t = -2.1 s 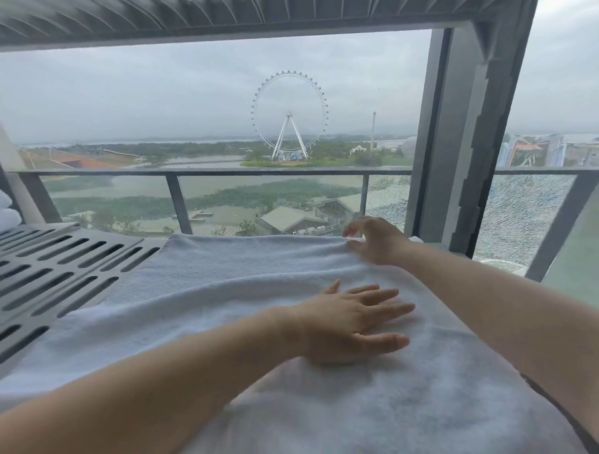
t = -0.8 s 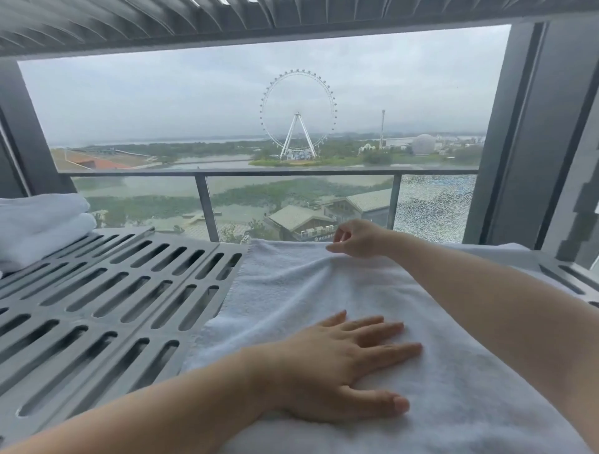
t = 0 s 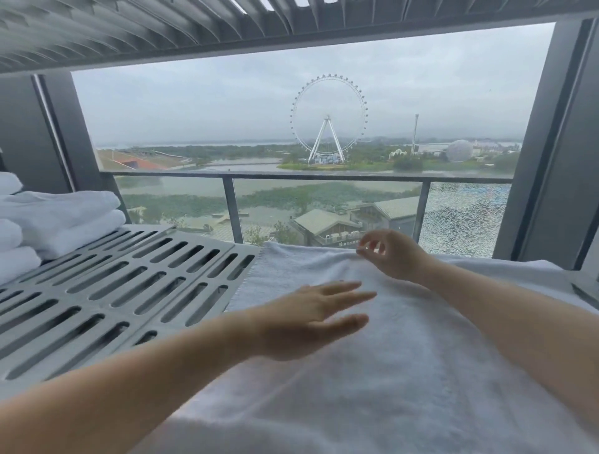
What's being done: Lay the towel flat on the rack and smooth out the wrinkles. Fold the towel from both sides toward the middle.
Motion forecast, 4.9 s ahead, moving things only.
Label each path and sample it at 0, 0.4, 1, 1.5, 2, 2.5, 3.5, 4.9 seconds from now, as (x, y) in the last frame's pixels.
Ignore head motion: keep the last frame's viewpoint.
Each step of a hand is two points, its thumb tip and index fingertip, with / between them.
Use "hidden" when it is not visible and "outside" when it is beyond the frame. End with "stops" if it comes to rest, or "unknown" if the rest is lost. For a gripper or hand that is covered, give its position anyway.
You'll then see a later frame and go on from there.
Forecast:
white towel: (384, 356) (374, 351) (369, 349) (369, 345) (380, 344) (391, 341) (432, 395) outside
left hand: (368, 318)/(382, 288) (301, 264)/(295, 259) (294, 242)/(298, 244) (290, 242)/(289, 245) (331, 260)/(329, 245) (376, 272)/(372, 254) (420, 388)/(401, 334) outside/(366, 441)
right hand: (358, 250)/(359, 248) (350, 275)/(342, 266) (329, 320)/(304, 294) (332, 337)/(307, 296) (398, 279)/(384, 267) (484, 265)/(483, 254) (464, 356)/(442, 324) outside

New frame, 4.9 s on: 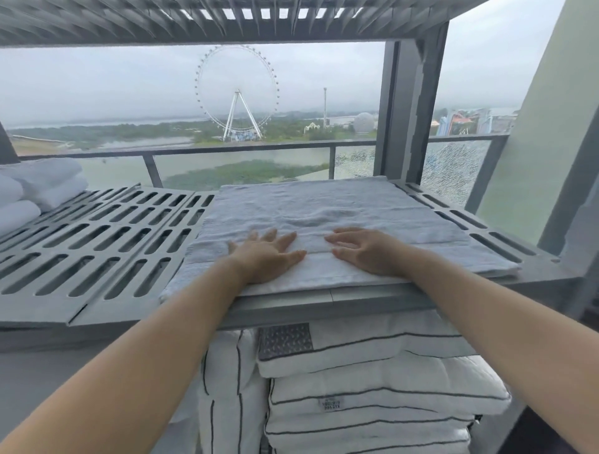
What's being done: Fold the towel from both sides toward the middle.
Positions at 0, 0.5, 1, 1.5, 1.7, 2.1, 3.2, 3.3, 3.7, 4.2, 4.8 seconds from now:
white towel: (314, 225) (313, 227) (313, 225) (316, 214) (318, 217) (317, 209) (314, 210) (314, 210) (314, 210) (317, 206) (317, 203)
left hand: (304, 253)/(296, 235) (295, 284)/(305, 275) (284, 256)/(288, 255) (293, 205)/(277, 205) (296, 216)/(278, 220) (288, 202)/(265, 207) (283, 201)/(282, 202) (283, 201)/(281, 202) (282, 202)/(277, 204) (290, 188)/(290, 189) (318, 222)/(316, 207)
right hand: (332, 248)/(324, 238) (353, 288)/(345, 274) (396, 237)/(387, 238) (376, 203)/(379, 206) (363, 205)/(384, 218) (349, 186)/(373, 194) (349, 205)/(353, 205) (351, 204)/(356, 205) (350, 202)/(352, 203) (345, 191)/(346, 194) (331, 217)/(315, 205)

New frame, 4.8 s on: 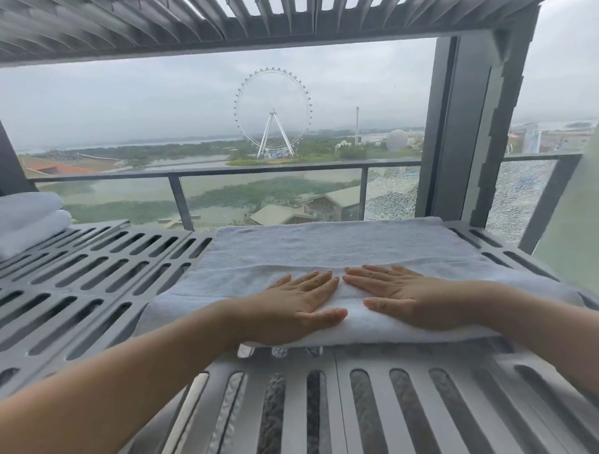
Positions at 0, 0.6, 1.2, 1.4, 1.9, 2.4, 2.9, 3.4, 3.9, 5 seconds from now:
white towel: (342, 274) (322, 305) (321, 318) (322, 317) (351, 319) (377, 327) (359, 313) (343, 304) (339, 308) (328, 307)
left hand: (343, 315)/(340, 276) (279, 321)/(284, 285) (352, 339)/(359, 304) (353, 354)/(350, 313) (449, 340)/(432, 305) (471, 347)/(472, 316) (405, 322)/(397, 305) (328, 298)/(314, 295) (318, 295)/(317, 289) (296, 293)/(298, 290)
right hand: (364, 303)/(340, 273) (301, 323)/(294, 291) (349, 341)/(343, 333) (403, 362)/(385, 323) (478, 340)/(444, 316) (500, 366)/(472, 310) (452, 300)/(429, 282) (422, 275)/(430, 282) (347, 287)/(347, 283) (340, 289)/(340, 283)

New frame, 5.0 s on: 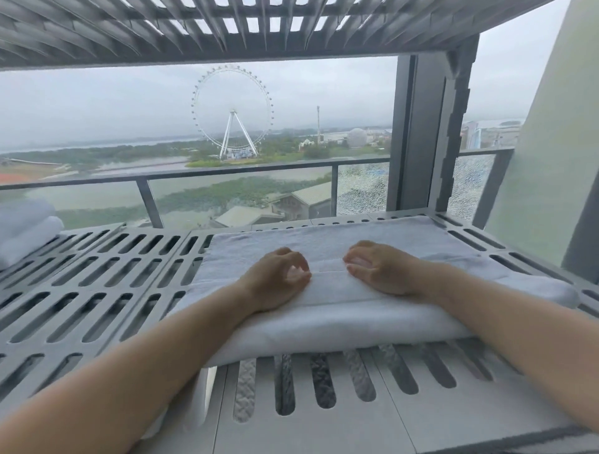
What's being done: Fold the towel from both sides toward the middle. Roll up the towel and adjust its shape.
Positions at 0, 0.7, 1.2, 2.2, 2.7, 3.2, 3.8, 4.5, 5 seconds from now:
white towel: (337, 281) (335, 276) (339, 278) (336, 285) (336, 278) (344, 290) (374, 309) (355, 272) (347, 258)
left hand: (311, 271)/(310, 270) (301, 266)/(288, 269) (332, 268)/(325, 250) (298, 229)/(302, 220) (290, 231)/(282, 225) (251, 228)/(264, 224) (235, 312)/(253, 307) (269, 268)/(274, 262) (258, 259)/(271, 254)
right hand: (346, 265)/(343, 261) (372, 251)/(393, 259) (361, 256)/(344, 247) (353, 227)/(346, 215) (352, 223)/(353, 219) (390, 213)/(386, 210) (450, 288)/(443, 278) (416, 254)/(413, 253) (409, 247)/(396, 244)

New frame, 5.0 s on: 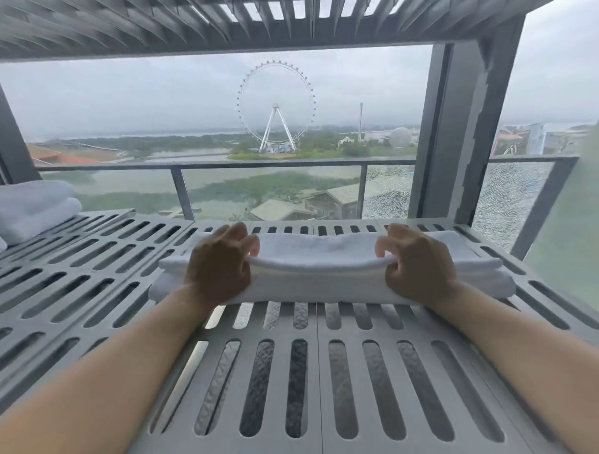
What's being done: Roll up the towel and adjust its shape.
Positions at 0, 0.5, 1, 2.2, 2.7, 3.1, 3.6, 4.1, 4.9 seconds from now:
left hand: (235, 258)/(248, 254) (260, 283)/(270, 263) (284, 296)/(269, 275) (381, 266)/(372, 257) (381, 277)/(363, 267) (315, 272)/(313, 260) (221, 272)/(227, 256) (215, 262)/(210, 258) (208, 285)/(213, 277)
right hand: (402, 262)/(387, 256) (399, 275)/(387, 267) (388, 280)/(378, 266) (429, 267)/(424, 258) (415, 284)/(416, 269) (374, 278)/(377, 266) (241, 273)/(243, 261) (244, 278)/(248, 271) (250, 282)/(241, 270)

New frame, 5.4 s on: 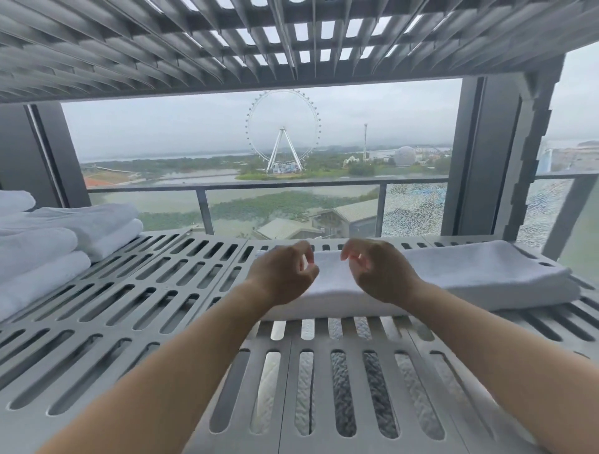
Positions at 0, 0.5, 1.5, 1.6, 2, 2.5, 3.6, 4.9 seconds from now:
white towel: (407, 279) (388, 285) (372, 285) (374, 285) (375, 285) (405, 282) (395, 286) (383, 287)
left hand: (314, 263)/(313, 265) (373, 268)/(366, 253) (454, 272)/(436, 253) (457, 274)/(437, 253) (453, 271)/(436, 253) (349, 271)/(332, 261) (298, 279)/(297, 260) (443, 278)/(434, 259)
right hand: (355, 258)/(342, 259) (387, 262)/(381, 250) (462, 271)/(446, 255) (459, 272)/(445, 255) (449, 261)/(437, 249) (367, 269)/(359, 258) (335, 278)/(333, 264) (495, 273)/(475, 274)

